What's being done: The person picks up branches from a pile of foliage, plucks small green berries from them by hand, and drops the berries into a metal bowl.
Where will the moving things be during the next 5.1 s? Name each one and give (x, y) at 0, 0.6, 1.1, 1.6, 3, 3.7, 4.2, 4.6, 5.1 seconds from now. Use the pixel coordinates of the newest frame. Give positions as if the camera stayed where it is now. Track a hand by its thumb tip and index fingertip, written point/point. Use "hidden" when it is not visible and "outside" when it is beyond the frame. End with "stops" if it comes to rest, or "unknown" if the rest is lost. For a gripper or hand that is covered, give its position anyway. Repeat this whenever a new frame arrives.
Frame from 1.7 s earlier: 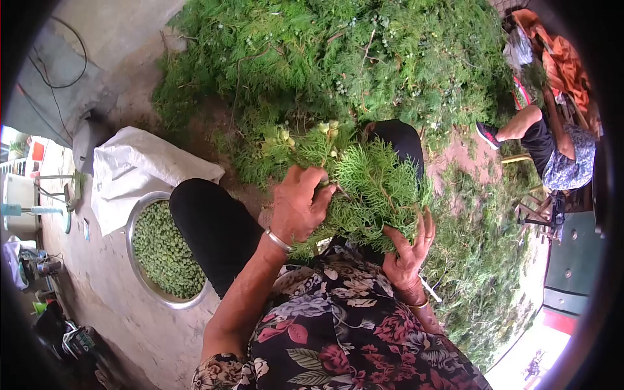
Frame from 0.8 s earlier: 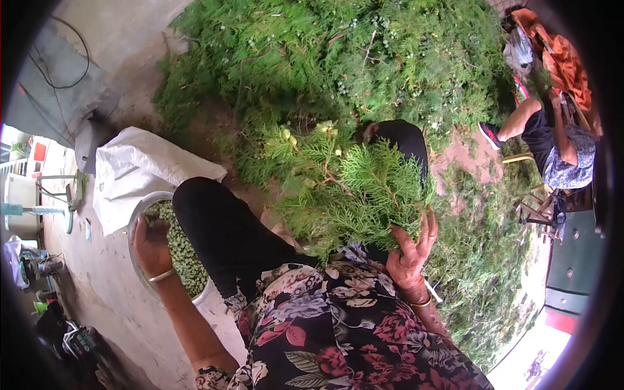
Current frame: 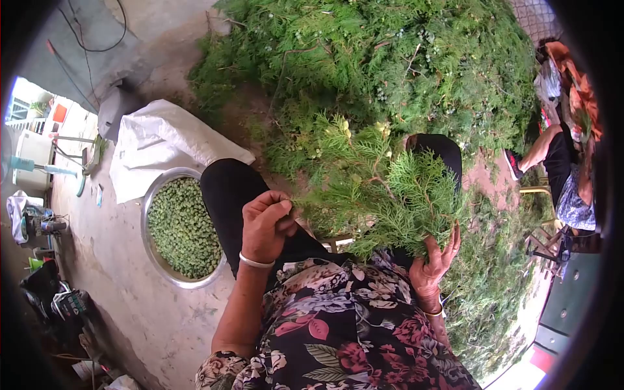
green cypress branch: (382, 190) (383, 190) (388, 187) (384, 185) (392, 186) (398, 192) (396, 195) (384, 208) (403, 213)
handful of green berries: hidden hidden hidden (250, 152) (184, 189) hidden hidden hidden hidden
left hand: (285, 201)/(287, 199) (292, 187)/(293, 186) (349, 162)/(346, 169) (242, 138)/(256, 137) (173, 185)/(182, 175) (389, 242)/(400, 211) (387, 257)/(398, 243) (376, 273)/(386, 262) (362, 271)/(376, 242)
right hand: (427, 254)/(425, 233) (426, 253)/(425, 234) (425, 253)/(423, 236) (426, 252)/(424, 236) (428, 254)/(428, 240) (423, 257)/(439, 234) (426, 214)/(430, 206) (398, 216)/(403, 220) (392, 224)/(404, 229)

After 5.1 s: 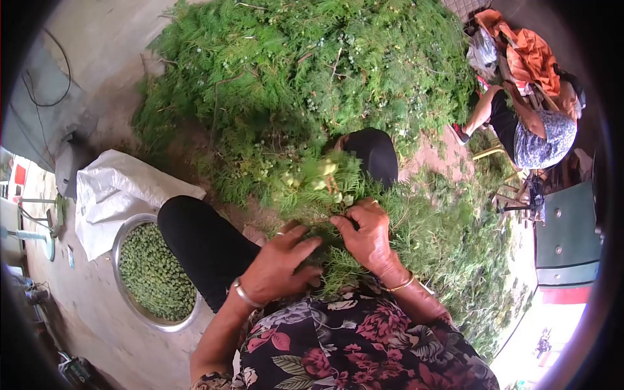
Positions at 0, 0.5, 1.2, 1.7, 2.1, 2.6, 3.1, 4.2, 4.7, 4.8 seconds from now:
green cypress branch: (341, 207) (343, 222) (347, 226) (352, 225) (350, 224) (351, 225) stops
left hand: (318, 269)/(321, 239) (307, 208)/(290, 188) (206, 160)/(214, 164) (318, 232)/(313, 218) (304, 223)/(303, 220) (316, 232)/(306, 221) (315, 226)/(307, 217) (310, 230)/(304, 220) (279, 216)/(277, 214) (246, 208)/(245, 205)
right hand: (335, 220)/(348, 222) (325, 236)/(334, 238) (329, 238)/(338, 239) (327, 236)/(335, 236) (325, 237)/(335, 238) (325, 237)/(334, 238) (328, 243)/(331, 237) (325, 241)/(331, 239) stops

